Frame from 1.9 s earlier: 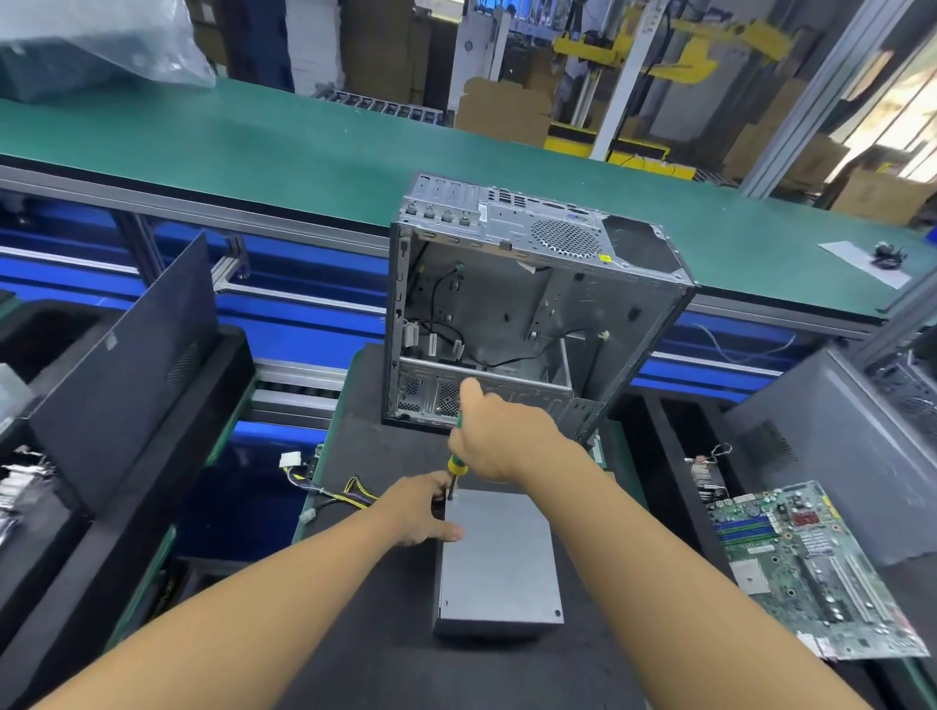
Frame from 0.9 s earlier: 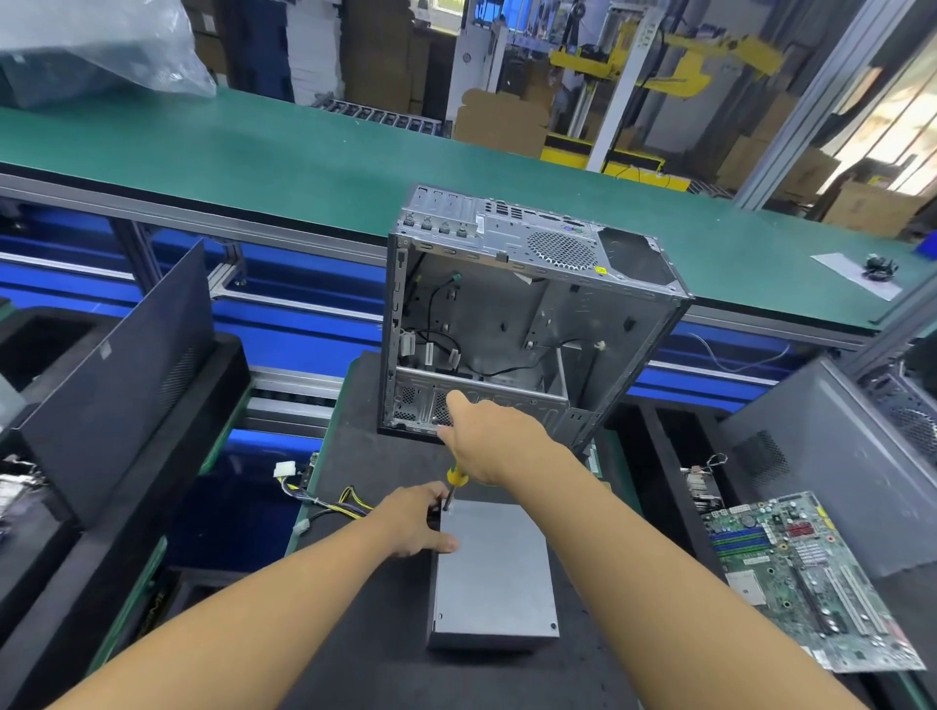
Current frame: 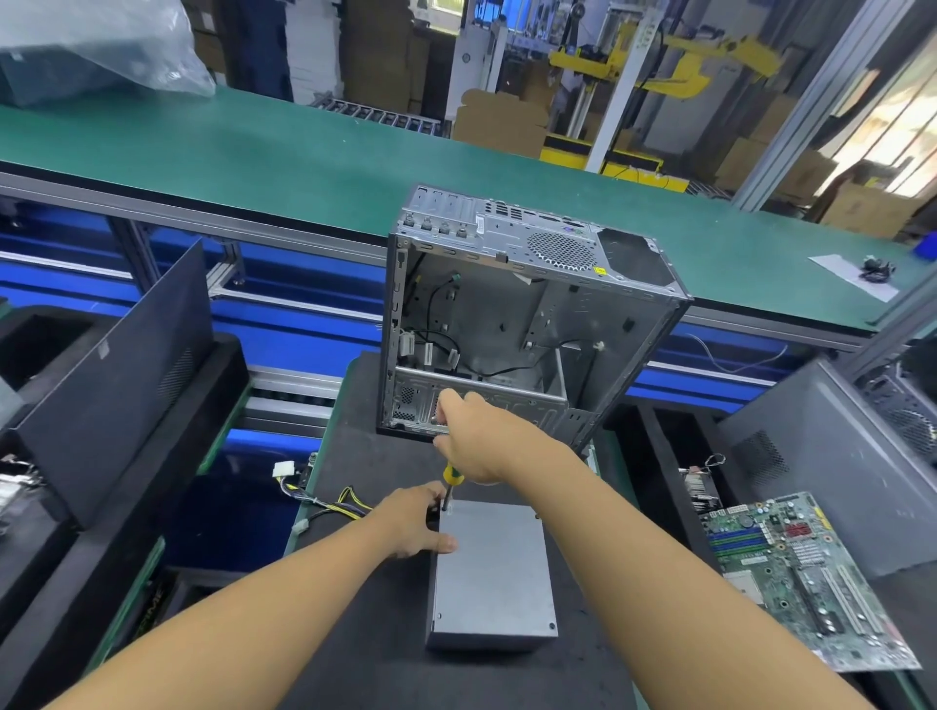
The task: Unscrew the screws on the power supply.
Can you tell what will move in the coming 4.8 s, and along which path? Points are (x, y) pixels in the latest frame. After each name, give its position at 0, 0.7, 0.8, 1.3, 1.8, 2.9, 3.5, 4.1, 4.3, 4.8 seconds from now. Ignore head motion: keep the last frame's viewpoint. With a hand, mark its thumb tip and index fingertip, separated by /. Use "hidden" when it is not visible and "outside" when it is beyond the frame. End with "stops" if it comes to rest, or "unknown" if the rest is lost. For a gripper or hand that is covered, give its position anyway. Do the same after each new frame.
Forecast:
right hand: (441, 434)/(449, 426) (449, 433)/(452, 426) (462, 441)/(452, 431) (458, 436)/(455, 429) (440, 440)/(448, 427) (457, 448)/(442, 429) (452, 430)/(449, 425) (448, 425)/(461, 423) (457, 437)/(455, 427) (456, 434)/(452, 426)

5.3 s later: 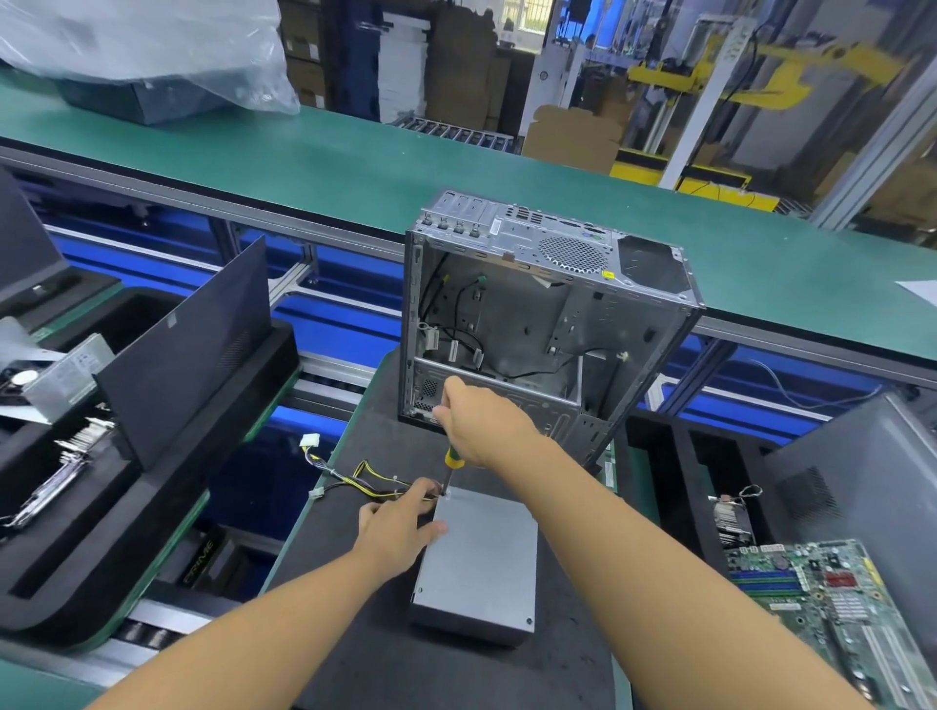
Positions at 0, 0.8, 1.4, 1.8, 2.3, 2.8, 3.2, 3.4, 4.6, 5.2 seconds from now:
yellow and green screwdriver: (454, 458) (449, 462) (450, 461) (448, 463) (446, 475) (445, 476) (447, 468) (449, 470) stops
left hand: (441, 515)/(437, 491) (442, 513)/(433, 471) (441, 513)/(444, 488) (441, 514)/(443, 487) (442, 515)/(447, 492) (442, 514)/(434, 490) (441, 516)/(425, 500) (442, 516)/(430, 493) (441, 516)/(428, 507) (439, 514)/(421, 512)
right hand: (443, 412)/(453, 410) (460, 421)/(450, 406) (461, 429)/(460, 411) (433, 409)/(454, 405) (433, 425)/(447, 412) (439, 431)/(444, 413) (435, 412)/(452, 414) (449, 420)/(453, 416) stops

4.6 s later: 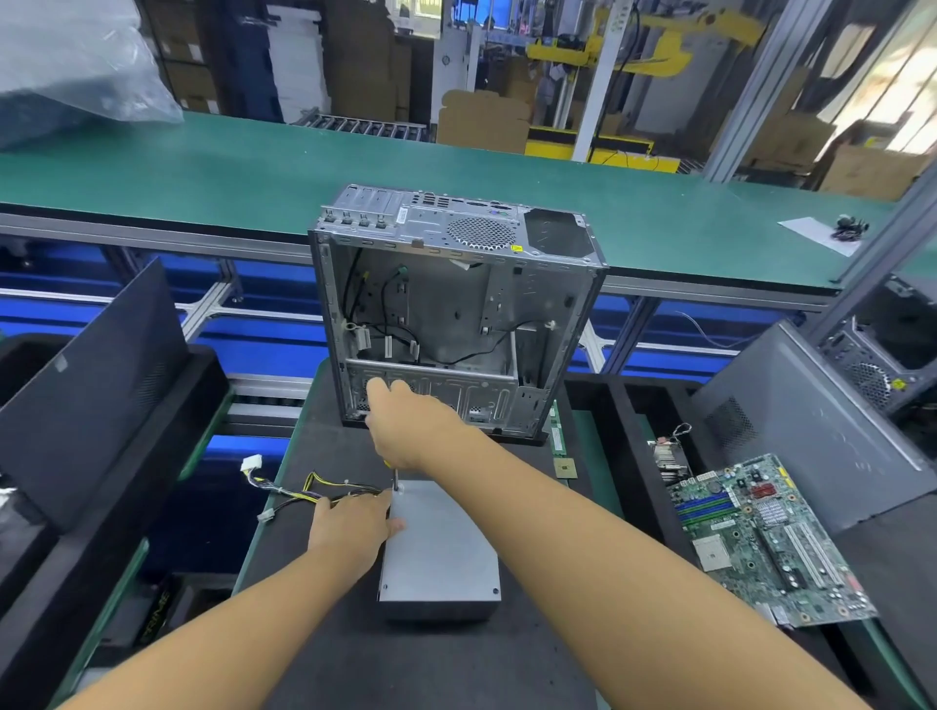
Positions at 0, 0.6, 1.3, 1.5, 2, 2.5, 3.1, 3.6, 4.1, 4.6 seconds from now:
right hand: (379, 417)/(385, 407) (381, 419)/(384, 412) (381, 424)/(380, 413) (376, 436)/(381, 415) (379, 438)/(383, 416) (378, 434)/(380, 413) (386, 439)/(385, 414) (391, 436)/(387, 412) (400, 431)/(388, 412) (388, 424)/(376, 413)

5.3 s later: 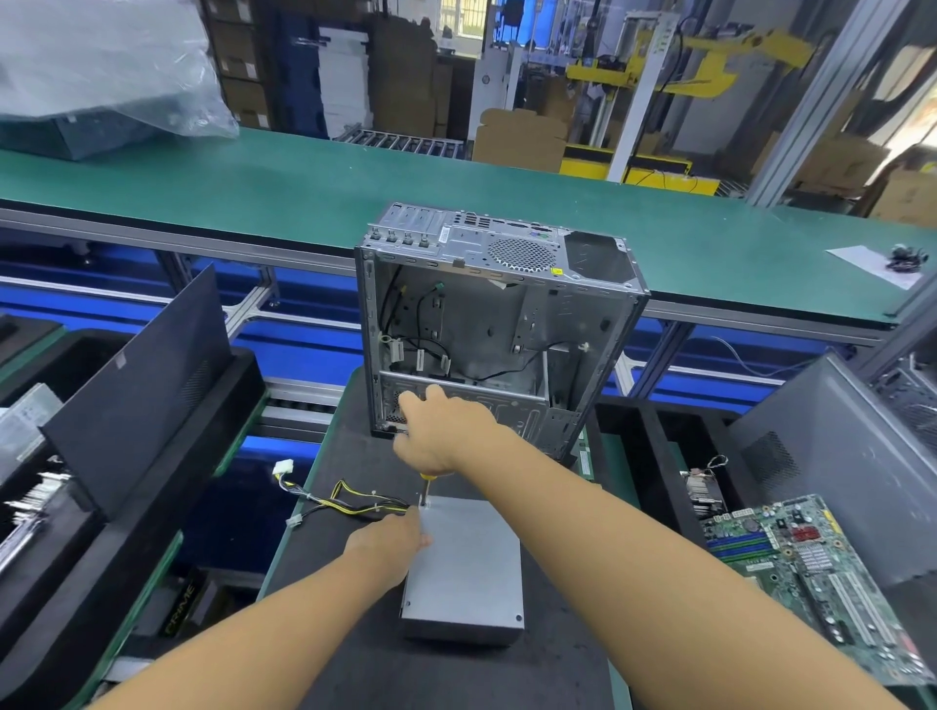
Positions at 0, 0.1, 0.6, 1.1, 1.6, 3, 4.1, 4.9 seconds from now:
yellow and green screwdriver: (427, 476) (428, 475) (425, 473) (425, 475) (425, 477) (457, 456) (689, 565) (821, 672)
grey power supply with cables: (464, 567) (464, 566) (464, 567) (464, 567) (469, 548) stops
left hand: (417, 535)/(410, 516) (419, 531)/(410, 515) (418, 533)/(411, 511) (421, 531)/(412, 518) (419, 523)/(423, 507) (412, 499)/(411, 497) (628, 569)/(634, 567) (698, 690)/(707, 690)
right hand: (404, 433)/(415, 418) (402, 422)/(416, 415) (404, 423)/(415, 414) (404, 424)/(415, 416) (399, 420)/(415, 412) (462, 435)/(462, 435) (697, 593)/(695, 564) outside/(808, 669)

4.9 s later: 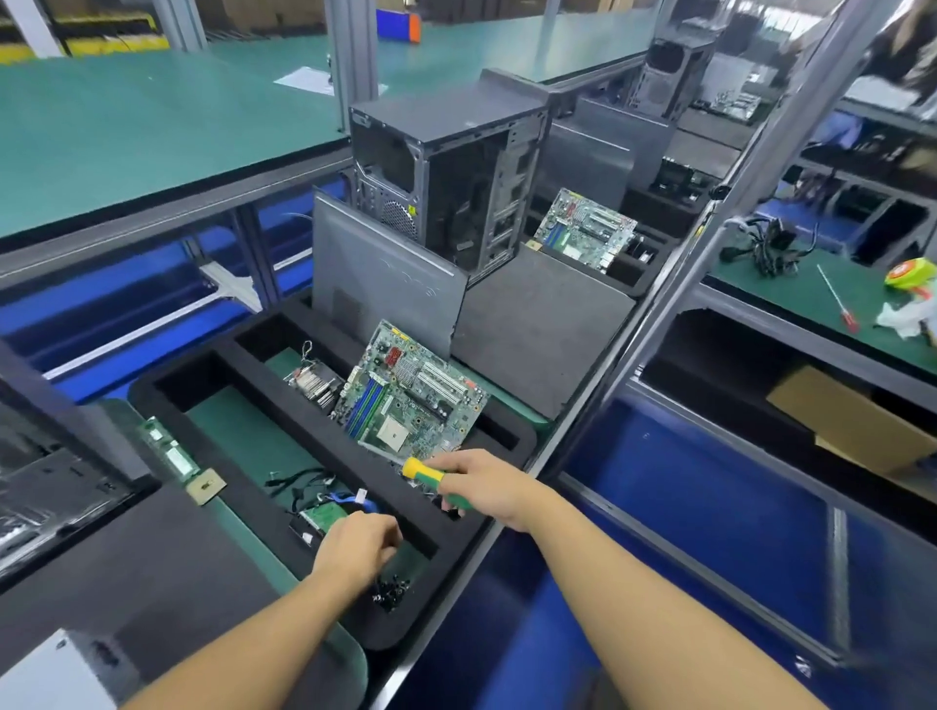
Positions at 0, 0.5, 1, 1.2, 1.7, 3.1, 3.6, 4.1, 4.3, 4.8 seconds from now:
yellow and green screwdriver: (420, 471) (352, 475) outside outside outside outside outside outside outside outside
grey power supply with cables: (59, 682) (59, 682) outside outside outside outside outside outside stops
left hand: (387, 550)/(393, 541) (341, 513)/(339, 530) (14, 664)/(43, 645) outside outside/(33, 655) (21, 661)/(25, 648) (16, 656)/(18, 654) (14, 652)/(17, 655) (16, 653)/(15, 655) (11, 666)/(18, 647)
right hand: (442, 488)/(417, 474) (372, 483)/(340, 469) (26, 579)/(22, 569) outside outside outside outside outside outside outside

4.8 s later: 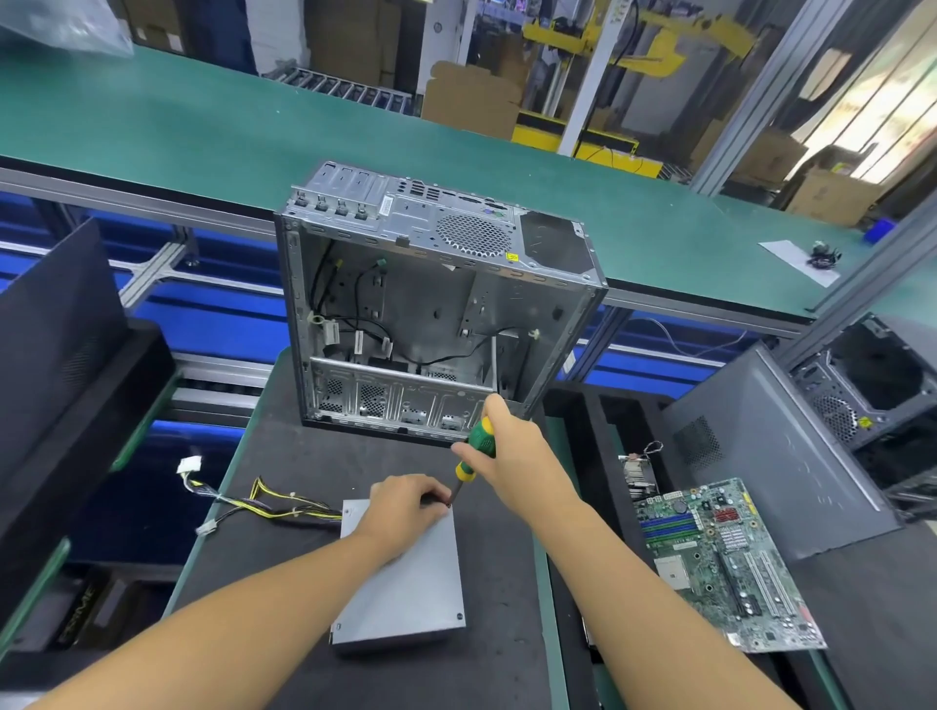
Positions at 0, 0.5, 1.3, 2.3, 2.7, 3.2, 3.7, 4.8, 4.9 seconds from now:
yellow and green screwdriver: (470, 458) (466, 461) (461, 467) (465, 472) (464, 470) (463, 473) (459, 473) (464, 480) (463, 480)
left hand: (444, 502)/(450, 494) (442, 497)/(450, 495) (431, 514)/(419, 492) (449, 551)/(422, 489) (448, 552)/(421, 491) (448, 552)/(421, 491) (448, 554)/(422, 493) (446, 564)/(425, 496) (446, 564)/(424, 497)
right hand: (455, 444)/(491, 435) (447, 452)/(482, 437) (448, 431)/(481, 433) (451, 435)/(478, 437) (472, 446)/(468, 433) (456, 435)/(469, 432) (462, 460)/(458, 446) (473, 450)/(466, 437) (471, 456)/(461, 440)

